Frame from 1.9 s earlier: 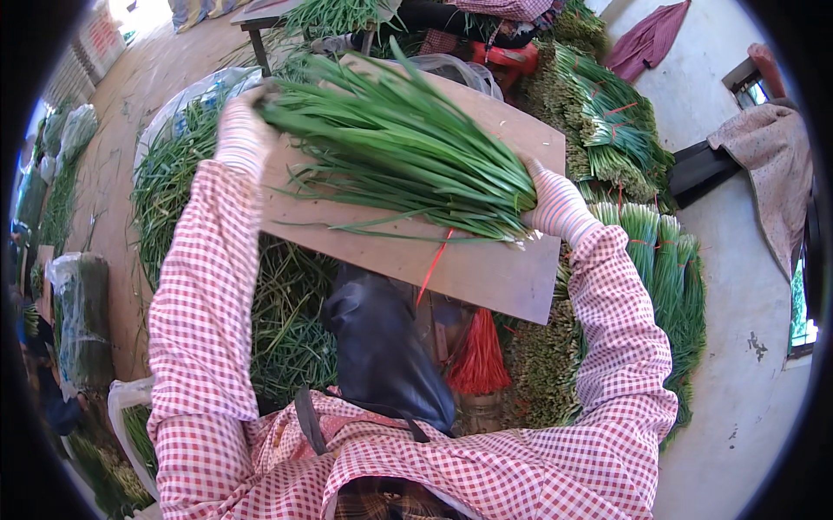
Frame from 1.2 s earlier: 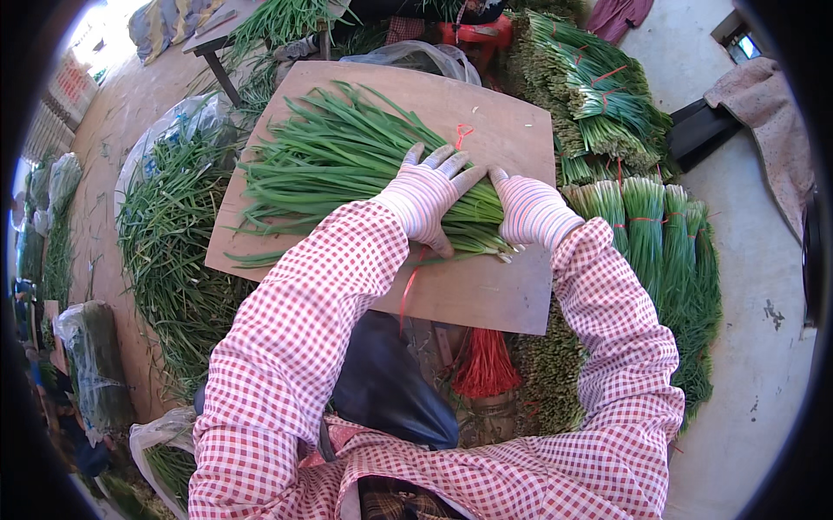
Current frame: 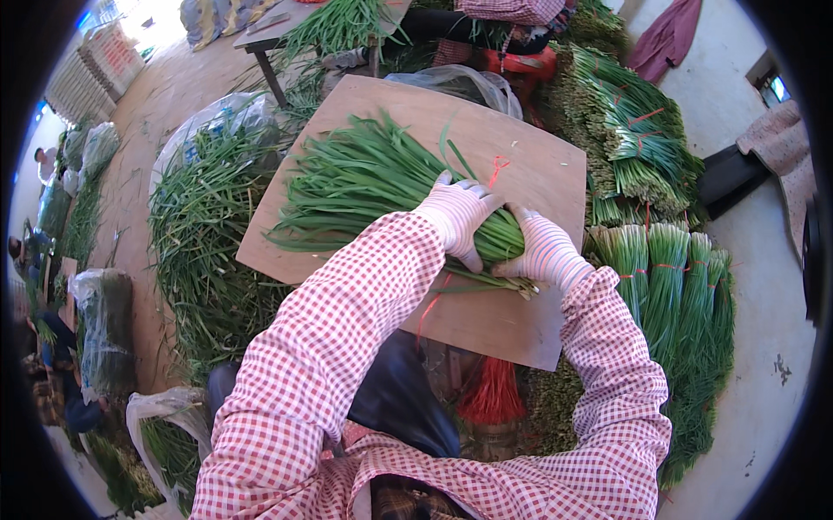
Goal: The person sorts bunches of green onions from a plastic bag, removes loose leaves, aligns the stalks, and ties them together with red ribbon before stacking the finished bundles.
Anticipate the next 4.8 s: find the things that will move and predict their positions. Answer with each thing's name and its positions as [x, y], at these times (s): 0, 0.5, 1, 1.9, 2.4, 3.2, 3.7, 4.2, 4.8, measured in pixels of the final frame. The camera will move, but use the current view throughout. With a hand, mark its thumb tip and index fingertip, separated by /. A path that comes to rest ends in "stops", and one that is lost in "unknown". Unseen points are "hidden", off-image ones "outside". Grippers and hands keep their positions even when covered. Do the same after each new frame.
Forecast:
large bunch of trimmed green onions: [397, 192] [406, 192] [315, 220] stops
clear plastic bag of green onions: [169, 448] [169, 448] [169, 448] [182, 471] [194, 472] stops
left hand: [470, 265]/[497, 198] [425, 317]/[426, 269] [217, 500]/[201, 491] [169, 485]/[171, 492] [184, 481]/[177, 487] [195, 476]/[194, 484] [195, 491]/[194, 497] outside [182, 508]/[190, 498]
right hand: [499, 272]/[513, 206] [529, 246]/[519, 202] [318, 134]/[285, 100] [121, 409]/[101, 407] [139, 463]/[135, 467] [189, 483]/[187, 484] [196, 484]/[190, 483] [187, 482]/[178, 479] [188, 473]/[182, 486]

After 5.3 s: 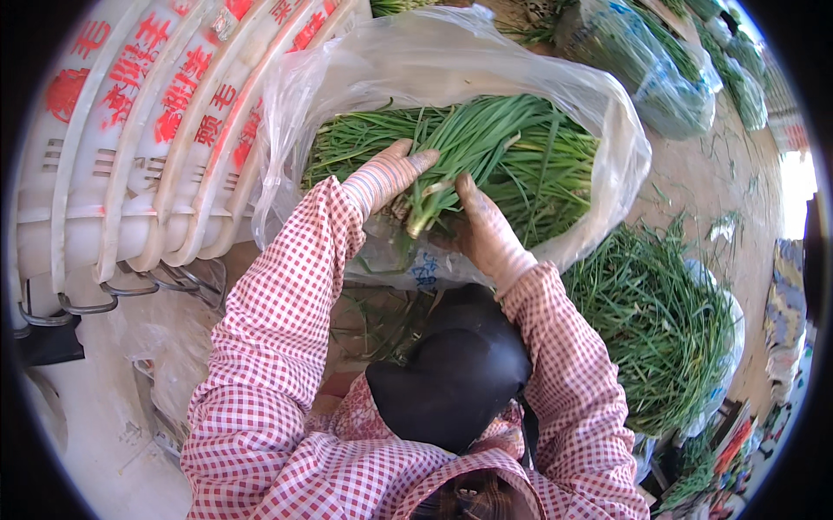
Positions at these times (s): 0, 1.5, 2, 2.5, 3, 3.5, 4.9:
handful of green onions: [462, 156] [552, 232] [555, 234] [587, 390] [645, 481] outside outside
left hand: [435, 153]/[423, 151] [498, 263]/[496, 260] [537, 280]/[531, 270] [601, 407]/[604, 385] outside/[615, 502] outside/[654, 513] [569, 458]/[577, 447]
right hand: [466, 176]/[444, 185] [555, 314]/[553, 265] [551, 314]/[538, 283] [539, 475]/[550, 430] outside/[666, 492] outside unknown

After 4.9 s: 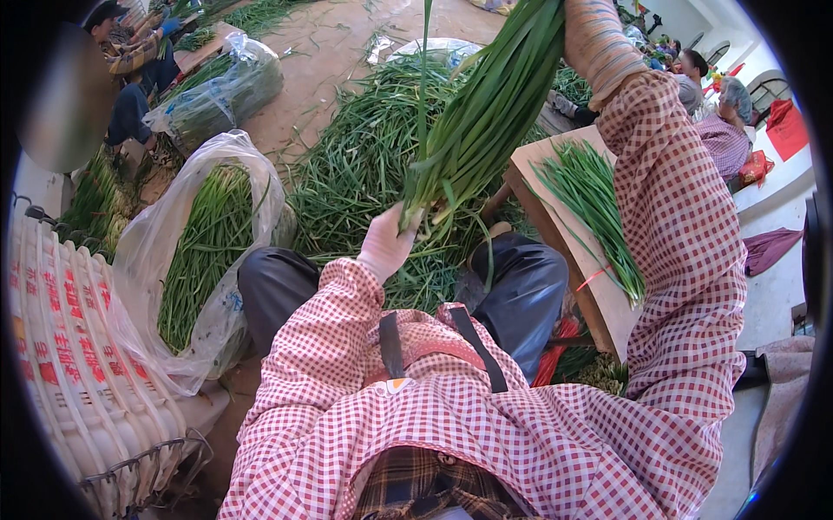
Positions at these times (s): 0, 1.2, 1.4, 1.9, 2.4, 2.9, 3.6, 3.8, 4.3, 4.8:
handful of green onions: [492, 104] [519, 60] [510, 76] [526, 57] [386, 211] [365, 311] [361, 312] [361, 309] [352, 308] [334, 313]
long loose green onion leaf: hidden hidden hidden hidden hidden hidden [455, 256] [483, 257] [426, 178] [403, 203]
left hand: [413, 221]/[413, 212] [430, 246]/[379, 180] [460, 167]/[383, 95] [409, 191]/[422, 212] [402, 174]/[417, 166] [362, 383]/[371, 343] [346, 330]/[350, 320] [343, 325]/[348, 315] [330, 324]/[340, 313] [299, 325]/[325, 313]
right hand: outside outside outside outside [382, 284]/[364, 253] [477, 230]/[408, 227] [483, 160]/[474, 163] [522, 167]/[514, 159] [460, 174]/[458, 165] [436, 257]/[425, 233]

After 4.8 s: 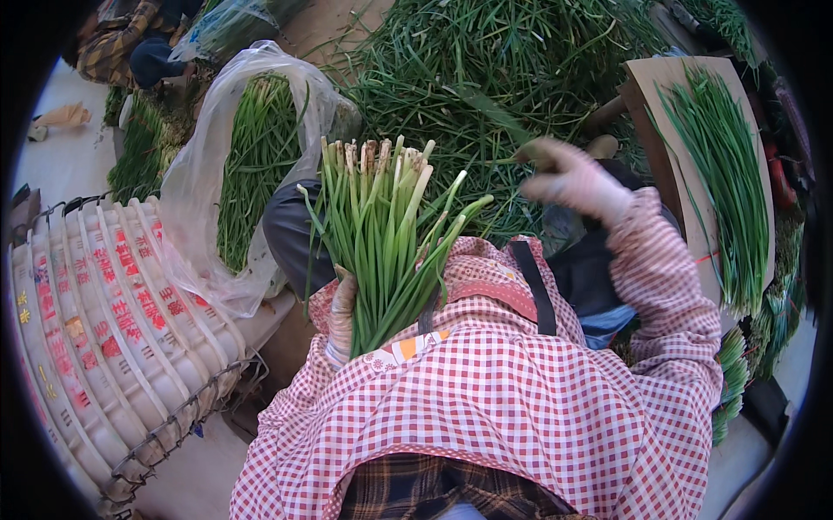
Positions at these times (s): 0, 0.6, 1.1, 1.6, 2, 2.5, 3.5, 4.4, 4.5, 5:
handful of green onions: [385, 253] [390, 248] [401, 239] [410, 232] [420, 234] [428, 233] [452, 244] [446, 242] [448, 242] [429, 246]
left hand: [341, 272]/[376, 251] [361, 278]/[385, 254] [377, 271]/[390, 248] [399, 276]/[397, 260] [406, 275]/[403, 253] [420, 276]/[409, 244] [438, 288]/[433, 239] [421, 275]/[425, 238] [421, 275]/[425, 237] [397, 276]/[403, 255]
right hand: [525, 190]/[516, 151] [546, 132]/[542, 125] [526, 121]/[522, 130] [442, 215]/[436, 184] [475, 173]/[469, 167] [460, 194]/[471, 173] [480, 125]/[485, 118] [486, 104]/[483, 116] [475, 124]/[470, 133] [514, 92]/[516, 85]

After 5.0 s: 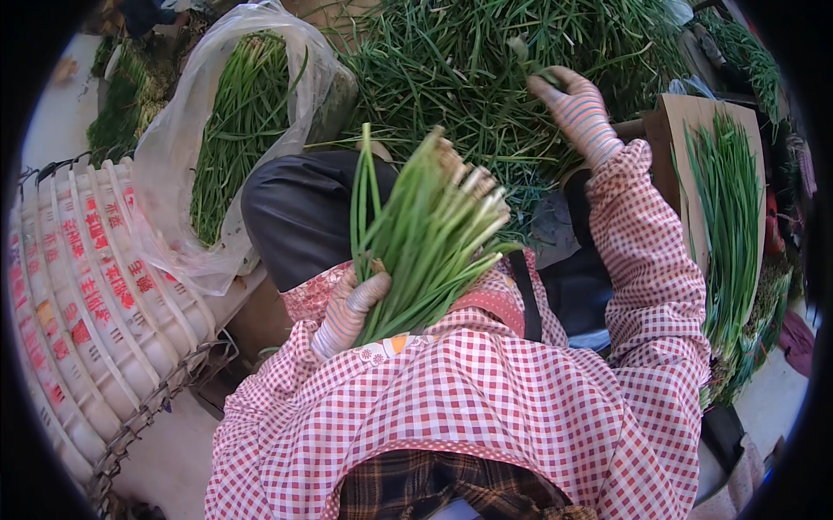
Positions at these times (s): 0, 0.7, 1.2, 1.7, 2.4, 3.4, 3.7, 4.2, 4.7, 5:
handful of green onions: [419, 250] [400, 245] [393, 244] [390, 233] [451, 259] [402, 267] [389, 246] [386, 246] [414, 251] [393, 256]
left hand: [384, 280]/[390, 255] [359, 267]/[379, 241] [338, 263]/[377, 242] [338, 271]/[362, 239] [423, 310]/[444, 241] [436, 161]/[433, 134] [477, 291]/[483, 244] [472, 285]/[481, 247] [454, 261]/[452, 254] [434, 133]/[432, 96]
right hand: [529, 94]/[531, 86] [473, 219]/[470, 191] [682, 7]/outside [482, 247]/[433, 168] [490, 181]/[478, 120] [501, 148]/[493, 134] [491, 137]/[490, 133] [501, 134]/[498, 134] [498, 131]/[499, 129] [494, 133]/[496, 130]

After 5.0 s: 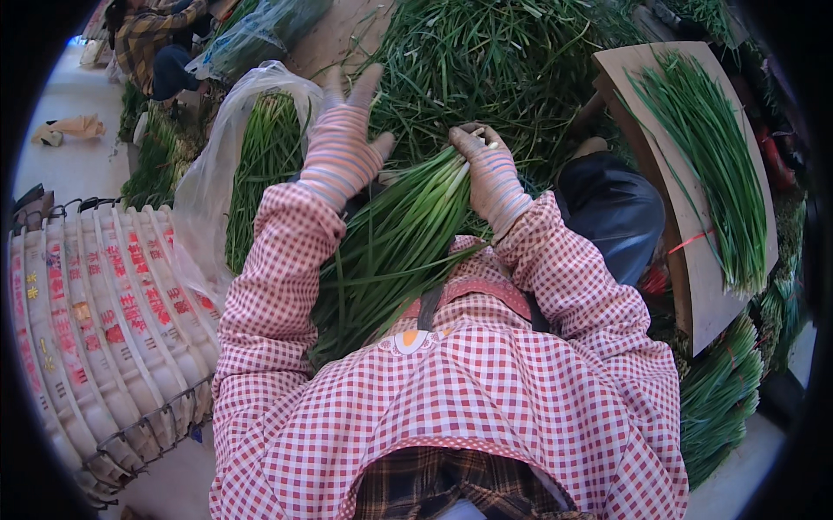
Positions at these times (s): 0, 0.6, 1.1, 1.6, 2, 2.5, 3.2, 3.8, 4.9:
handful of green onions: [391, 247] [403, 232] [419, 240] [534, 42] [428, 74] [444, 118] [774, 114] [685, 96] [458, 102]
left hand: [395, 129]/[385, 102] [424, 215]/[425, 198] [440, 186]/[444, 157] [367, 226]/[374, 196] [422, 152]/[508, 178] [422, 148]/[486, 148] [719, 220]/[740, 117] [697, 94]/[697, 88] [437, 60]/[463, 45]
right hand: [453, 127]/[458, 127] [460, 130]/[462, 123] [462, 128]/[465, 113] outside [433, 61]/[429, 45] [405, 267]/[385, 243] [751, 131]/[759, 89] [698, 42]/[673, 42] [561, 164]/[551, 140]

